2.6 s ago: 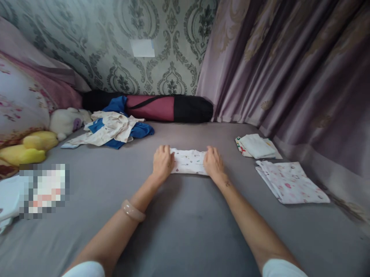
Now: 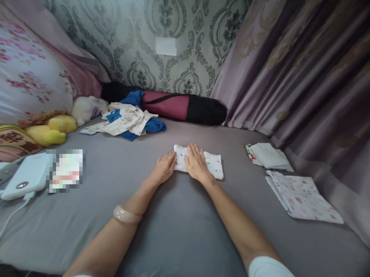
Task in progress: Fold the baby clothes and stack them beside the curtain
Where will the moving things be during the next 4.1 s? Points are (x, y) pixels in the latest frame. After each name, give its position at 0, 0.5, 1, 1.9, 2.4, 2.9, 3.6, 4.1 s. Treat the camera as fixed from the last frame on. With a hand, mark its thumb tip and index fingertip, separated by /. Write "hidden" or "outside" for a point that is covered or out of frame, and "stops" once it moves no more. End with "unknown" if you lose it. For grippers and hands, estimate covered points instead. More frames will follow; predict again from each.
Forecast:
left hand: (176, 160)/(177, 153) (172, 157)/(176, 151) (167, 152)/(170, 149) (178, 162)/(179, 156) (176, 159)/(174, 158) unknown
right hand: (187, 157)/(189, 147) (182, 158)/(184, 150) (171, 157)/(175, 148) (206, 164)/(211, 156) (212, 163)/(213, 155) (215, 170)/(217, 168) (227, 170)/(227, 163) (205, 163)/(209, 149)

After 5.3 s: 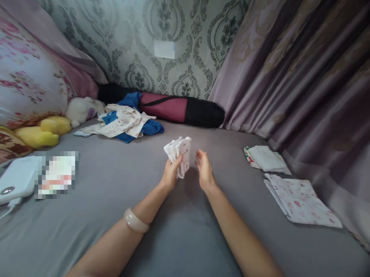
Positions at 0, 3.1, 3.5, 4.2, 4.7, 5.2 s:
white patterned folded baby garment: (179, 154) hidden (320, 212) (341, 210) (331, 194) (320, 199)
right hand: (204, 154)/(194, 149) (215, 188)/(209, 171) (224, 178)/(217, 182) (232, 191)/(227, 182) (318, 197)/(325, 195) (318, 202)/(321, 200)

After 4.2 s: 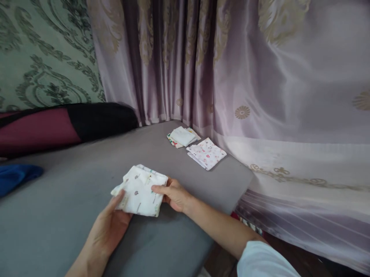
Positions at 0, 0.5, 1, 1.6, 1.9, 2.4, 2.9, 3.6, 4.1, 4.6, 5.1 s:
white patterned folded baby garment: (140, 191) (202, 146) (206, 149) (206, 149) (207, 149) (206, 150) (150, 173) stops
left hand: (127, 194)/(130, 181) (107, 202)/(110, 193) (109, 201)/(112, 194) (110, 201)/(111, 194) (110, 201)/(111, 194) (111, 198)/(112, 194) (109, 193)/(113, 192) (24, 202)/(32, 202) outside outside outside
right hand: (151, 188)/(152, 179) (208, 147)/(211, 143) (213, 148)/(214, 146) (216, 149)/(220, 142) (204, 149)/(204, 142) (203, 150)/(204, 146) (162, 160)/(161, 154) (117, 182)/(116, 173) stops

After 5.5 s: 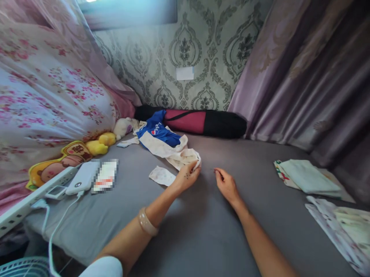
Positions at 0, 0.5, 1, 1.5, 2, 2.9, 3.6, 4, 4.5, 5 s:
cream printed long-sleeve baby shirt: (176, 156) (182, 168) (185, 173) (189, 173) (203, 173) (215, 142) (210, 128) (207, 140) (206, 133) (213, 137)
left hand: (200, 168)/(201, 171) (216, 198)/(220, 184) (185, 173)/(190, 165) (183, 171)/(186, 168) (184, 162)/(188, 162) (184, 137)/(185, 137) (176, 102)/(180, 98) (173, 118)/(177, 122) (174, 108)/(177, 106) unknown
right hand: (216, 172)/(212, 170) (210, 174)/(210, 171) (212, 171)/(211, 172) (213, 169)/(211, 170) (222, 166)/(220, 171) (249, 144)/(245, 145) (261, 105)/(257, 103) (243, 123)/(237, 124) (247, 115)/(247, 116) (257, 127)/(249, 124)

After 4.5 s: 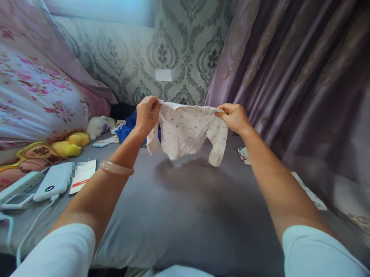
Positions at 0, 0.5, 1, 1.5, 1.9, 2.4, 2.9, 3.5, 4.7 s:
cream printed long-sleeve baby shirt: (186, 130) (192, 134) (189, 118) (191, 141) (197, 129) (197, 147) (187, 180) (188, 176) (188, 176)
right hand: (214, 111)/(215, 112) (221, 119)/(216, 118) (219, 119)/(214, 118) (228, 113)/(224, 113) (237, 112)/(232, 111) (246, 116)/(242, 115) (208, 149)/(209, 150) (208, 150)/(208, 149) (193, 156)/(195, 151)

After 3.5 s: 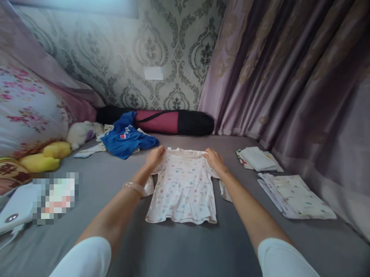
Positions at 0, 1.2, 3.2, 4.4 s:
left hand: (164, 151)/(166, 151) (148, 162)/(149, 160) (140, 173)/(141, 169) (177, 179)/(175, 169)
right hand: (204, 155)/(204, 153) (189, 162)/(191, 155) (221, 176)/(222, 174) (238, 163)/(234, 163)

